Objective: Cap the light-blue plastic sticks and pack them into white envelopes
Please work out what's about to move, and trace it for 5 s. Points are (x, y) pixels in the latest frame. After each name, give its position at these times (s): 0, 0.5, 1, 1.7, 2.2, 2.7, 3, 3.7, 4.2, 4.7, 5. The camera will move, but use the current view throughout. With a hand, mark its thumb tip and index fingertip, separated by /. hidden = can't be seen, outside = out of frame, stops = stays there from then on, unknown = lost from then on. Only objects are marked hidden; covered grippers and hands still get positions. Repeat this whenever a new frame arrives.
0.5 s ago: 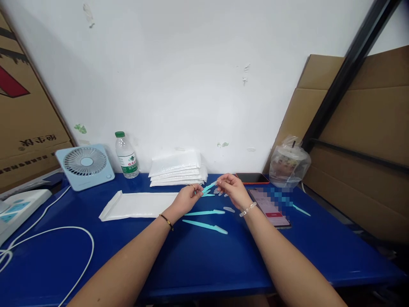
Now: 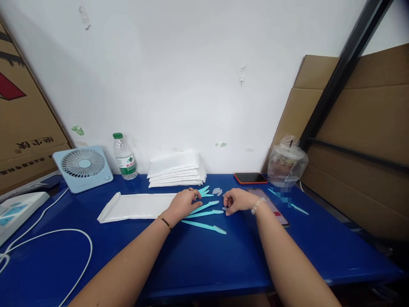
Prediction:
light-blue plastic stick: hidden (198, 191) (205, 191) (208, 212) stops
light-blue plastic stick: (205, 195) (205, 195) (205, 195) (203, 196) (204, 196) (204, 196) (209, 205) (207, 208) stops
small translucent cap: (226, 209) (221, 188) (217, 183) (222, 216) stops
small translucent cap: (225, 194) (225, 194) (225, 194) (225, 194) (221, 192) (216, 195) (221, 204) (221, 208) stops
small translucent cap: hidden hidden hidden hidden hidden hidden (216, 190) (215, 189) (220, 184) (220, 180) (217, 184)
left hand: (201, 203)/(200, 200) (194, 195)/(194, 198) (197, 192)/(198, 196) (196, 199)/(198, 195) (195, 197)/(195, 198) (195, 197)/(195, 198) (202, 203)/(200, 203) (191, 195)/(192, 198) (195, 196)/(197, 197) stops
right hand: (227, 213)/(226, 207) (219, 187)/(221, 185) (221, 180)/(220, 180) (228, 194)/(227, 192) (220, 197)/(222, 196) (219, 198)/(220, 197) (220, 199)/(220, 200) (224, 198)/(220, 196) (221, 181)/(222, 181) (224, 182)/(225, 181) (223, 186)/(222, 184)

